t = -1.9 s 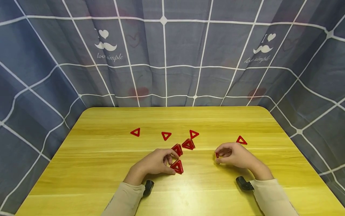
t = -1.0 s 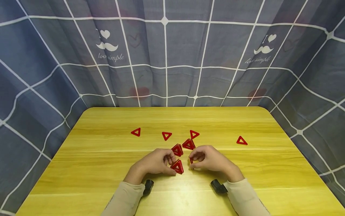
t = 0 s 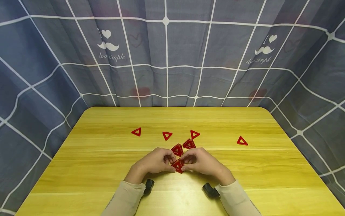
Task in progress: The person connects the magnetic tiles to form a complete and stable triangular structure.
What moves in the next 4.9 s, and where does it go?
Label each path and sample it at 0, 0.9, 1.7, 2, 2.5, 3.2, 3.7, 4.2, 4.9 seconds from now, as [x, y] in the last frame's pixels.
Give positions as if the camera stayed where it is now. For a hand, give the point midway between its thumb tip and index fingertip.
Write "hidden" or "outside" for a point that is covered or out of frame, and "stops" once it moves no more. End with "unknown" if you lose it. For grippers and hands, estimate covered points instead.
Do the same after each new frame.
red magnetic tile pyramid: [178, 166] [185, 162] [188, 158] stops
red triangular magnetic tile: [137, 132] [137, 132] [137, 132] [137, 132] [137, 132] [138, 134] [144, 140] [166, 158] [181, 177]
left hand: [174, 169] [169, 164] [138, 135] [137, 132] [137, 133] [137, 135] [144, 143] [165, 161] [181, 181]
right hand: [179, 167] [185, 163] [189, 159] stops

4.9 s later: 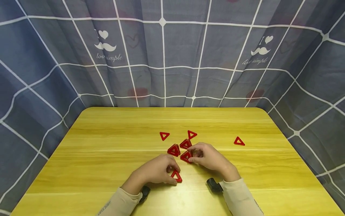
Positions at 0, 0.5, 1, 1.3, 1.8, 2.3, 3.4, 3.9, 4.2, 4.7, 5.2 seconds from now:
red triangular magnetic tile: [239, 141] [239, 141] [239, 141] [239, 141] [239, 141] [238, 142] [235, 145] [226, 150] [218, 153] [205, 162] [195, 169]
right hand: [187, 157] [188, 156] [195, 154] [207, 151] [231, 145] [236, 144] [234, 148] [225, 153] [217, 157] [203, 166] [192, 173]

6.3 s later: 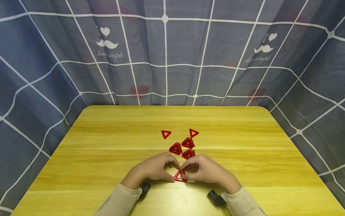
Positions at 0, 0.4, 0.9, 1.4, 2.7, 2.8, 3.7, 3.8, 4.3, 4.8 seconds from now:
red triangular magnetic tile: [166, 134] [166, 134] [166, 134] [166, 133] [172, 160] [172, 164] [176, 172] stops
left hand: [176, 177] [172, 167] [164, 135] [166, 135] [172, 165] [172, 169] [175, 176] stops

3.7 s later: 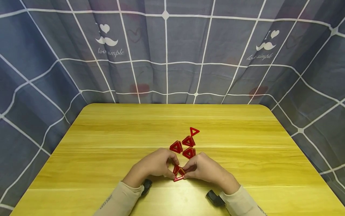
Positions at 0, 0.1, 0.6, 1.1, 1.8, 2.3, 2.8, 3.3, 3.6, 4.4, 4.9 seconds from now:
red triangular magnetic tile: [194, 131] [194, 131] [194, 131] [194, 131] [194, 131] [194, 131] [194, 131] [194, 130] [194, 129] [201, 130] [202, 134]
right hand: [182, 179] [182, 179] [182, 179] [182, 175] [181, 172] [192, 158] [199, 135] [192, 130] [191, 131] [197, 132] [199, 137]

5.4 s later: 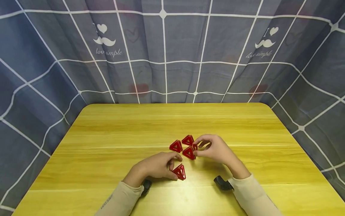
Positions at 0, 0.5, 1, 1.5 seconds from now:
red triangular magnetic tile: [195, 148] [187, 164] [183, 170] [183, 170]
right hand: [193, 151] [186, 168] [183, 172] [181, 174]

